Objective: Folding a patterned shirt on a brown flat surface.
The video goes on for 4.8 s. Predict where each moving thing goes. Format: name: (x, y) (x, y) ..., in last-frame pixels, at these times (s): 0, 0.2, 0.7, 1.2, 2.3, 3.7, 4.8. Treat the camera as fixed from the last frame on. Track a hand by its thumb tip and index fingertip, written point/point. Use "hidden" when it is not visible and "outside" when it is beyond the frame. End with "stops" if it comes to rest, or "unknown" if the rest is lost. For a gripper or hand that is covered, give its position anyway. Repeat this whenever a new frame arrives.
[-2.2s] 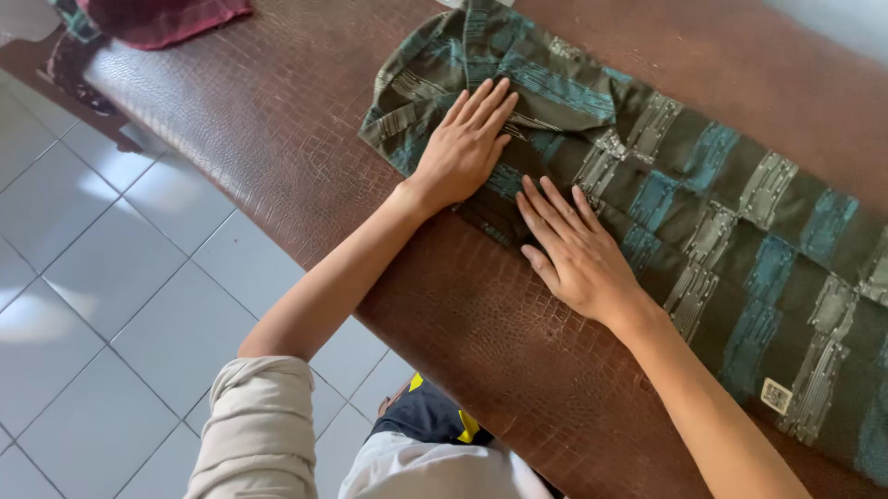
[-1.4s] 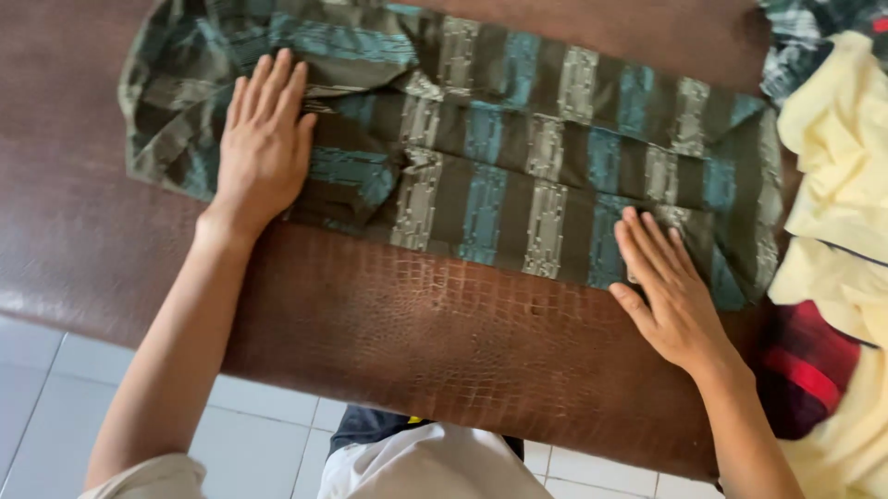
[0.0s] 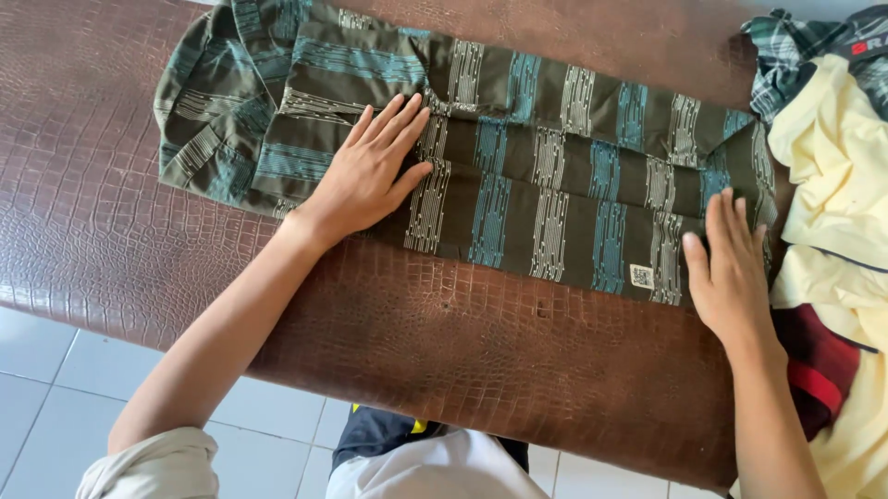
olive and teal patterned shirt: (465, 152) (465, 152) (465, 152) (465, 152) (465, 152) (472, 140) (479, 139)
left hand: (430, 167)/(425, 109) (476, 148)/(470, 86) (496, 169)/(490, 107) (492, 167)/(485, 105) (487, 165)/(483, 105) (716, 82)/(725, 74) (726, 99)/(740, 95)
right hand: (692, 238)/(717, 195) (616, 198)/(617, 141) (588, 209)/(594, 156) (702, 204)/(726, 168) (661, 176)/(689, 143) (712, 276)/(758, 246) (743, 284)/(827, 253)

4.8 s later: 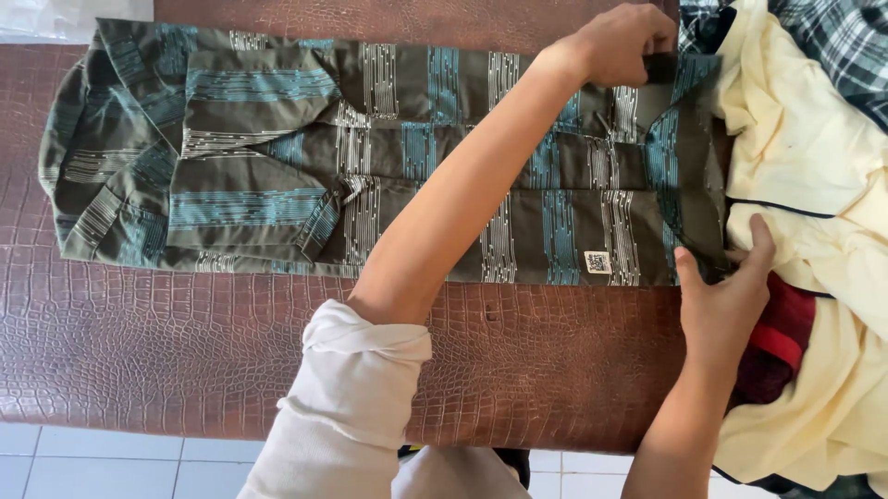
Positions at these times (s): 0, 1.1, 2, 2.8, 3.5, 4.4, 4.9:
olive and teal patterned shirt: (386, 159) (330, 156) (337, 165) (334, 153) (331, 160) (337, 156) (324, 161)
left hand: (645, 68)/(658, 63) (584, 52)/(574, 39) (576, 156)/(591, 116) (561, 106)/(578, 68) (556, 163)/(538, 151) (568, 176)/(588, 122) (555, 172)/(578, 126)
right hand: (682, 259)/(755, 219) (505, 290)/(490, 269) (536, 262)/(530, 212) (511, 246)/(509, 186) (587, 195)/(579, 174) (561, 177)/(561, 161) (575, 290)/(567, 242)

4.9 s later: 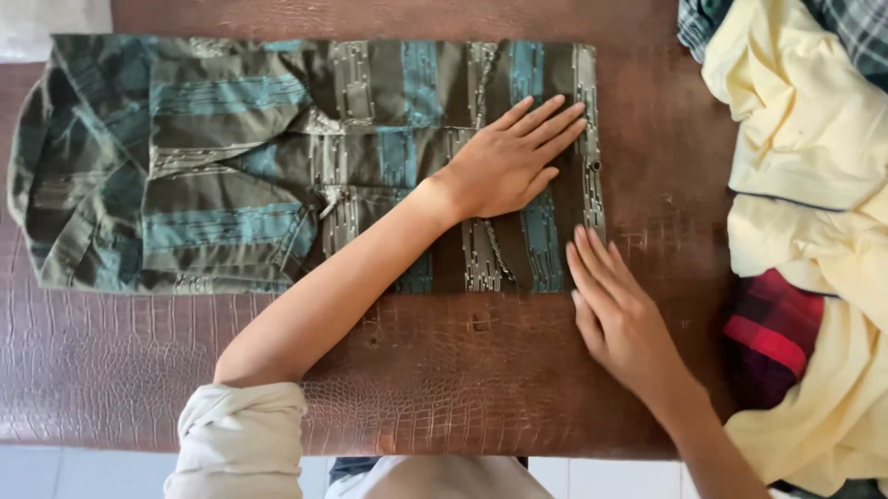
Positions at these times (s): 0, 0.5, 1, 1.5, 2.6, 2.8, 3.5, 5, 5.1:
left hand: (556, 169)/(580, 118) (560, 172)/(583, 129) (562, 177)/(585, 133) (564, 174)/(587, 131) (530, 126)/(525, 64) (536, 131)/(522, 66) (536, 131)/(522, 67) (540, 129)/(526, 69) (546, 130)/(544, 71)
right hand: (579, 296)/(569, 247) (537, 278)/(503, 248) (560, 247)/(528, 237) (557, 307)/(551, 319) (531, 97)/(520, 45) (535, 82)/(541, 43) (556, 78)/(563, 38) (584, 87)/(595, 42) (559, 104)/(553, 49)

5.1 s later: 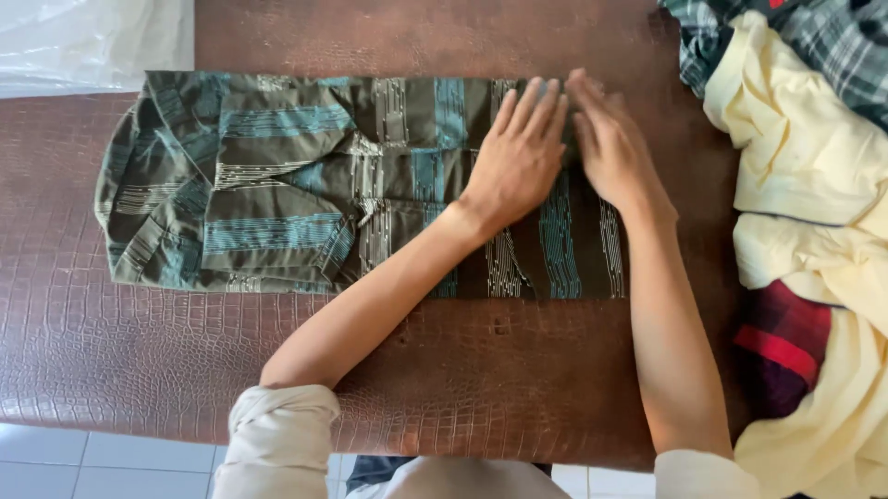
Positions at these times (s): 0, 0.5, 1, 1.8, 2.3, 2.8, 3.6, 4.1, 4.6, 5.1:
left hand: (564, 146)/(562, 93) (578, 254)/(576, 179) (574, 314)/(573, 257) (560, 195)/(561, 152) (492, 156)/(452, 81) (446, 112)/(395, 60) (547, 249)/(538, 166) (597, 318)/(627, 247) (588, 340)/(613, 273) (581, 280)/(589, 214)
right hand: (576, 122)/(570, 74) (560, 128)/(555, 89) (562, 126)/(557, 88) (558, 126)/(557, 86) (519, 141)/(516, 96) (544, 122)/(554, 79) (536, 117)/(532, 78) (593, 122)/(576, 85) (582, 78)/(586, 55) (537, 122)/(535, 79)

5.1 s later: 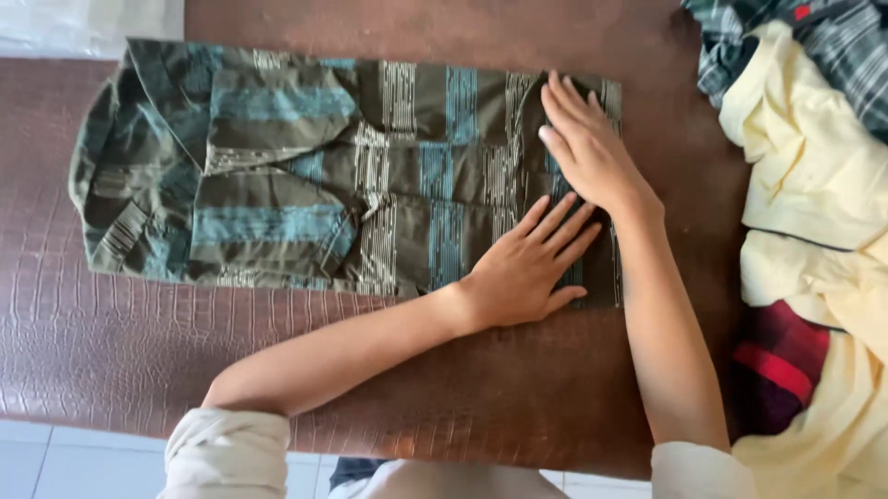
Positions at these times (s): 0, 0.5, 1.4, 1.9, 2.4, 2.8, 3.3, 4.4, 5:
olive and teal patterned shirt: (352, 175) (352, 175) (367, 182) (371, 184) (370, 185) (374, 188) (369, 186) stops
left hand: (584, 289)/(594, 222) (584, 295)/(596, 228) (535, 208)/(535, 194) (511, 173)/(522, 160) (504, 181)/(520, 161) (517, 176)/(517, 172) (517, 171)/(515, 169) (530, 186)/(523, 179) (557, 230)/(553, 164)
right hand: (545, 127)/(544, 84) (583, 92)/(569, 63) (555, 173)/(554, 161) (580, 124)/(576, 113) (575, 124)/(573, 113) (574, 124)/(568, 109) (571, 124)/(566, 109) (569, 118)/(563, 109) (566, 122)/(548, 97)

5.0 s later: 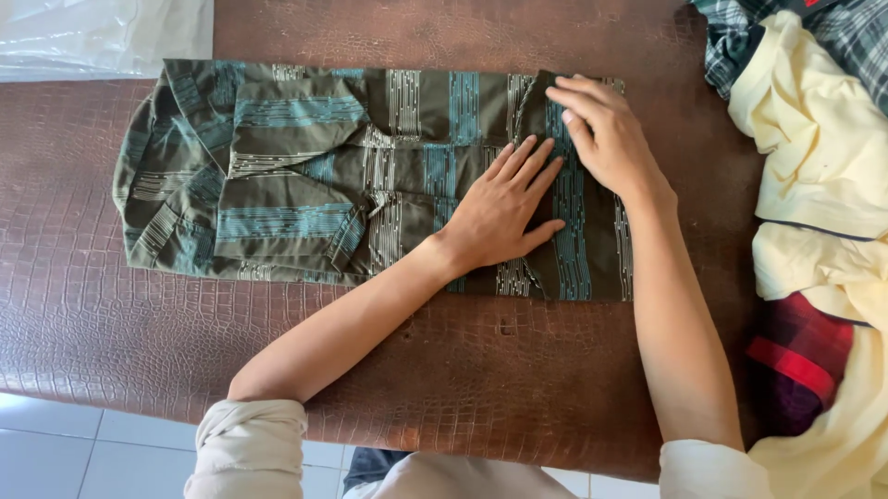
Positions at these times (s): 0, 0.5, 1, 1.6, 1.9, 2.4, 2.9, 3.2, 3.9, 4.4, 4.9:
left hand: (562, 221)/(556, 156) (559, 220)/(553, 156) (600, 274)/(613, 208) (600, 252)/(601, 200) (540, 186)/(539, 163) (522, 171)/(521, 157) (539, 185)/(526, 173) (519, 164)/(527, 144) (576, 225)/(576, 159) (590, 310)/(628, 243) (597, 149)/(609, 131)
right hand: (568, 115)/(549, 90) (554, 117)/(536, 82) (555, 118)/(538, 90) (592, 101)/(579, 62) (581, 103)/(578, 72) (576, 120)/(563, 105) (572, 121)/(562, 102) (565, 128)/(553, 101) (576, 122)/(560, 82) (589, 98)/(571, 58) (599, 167)/(619, 121)

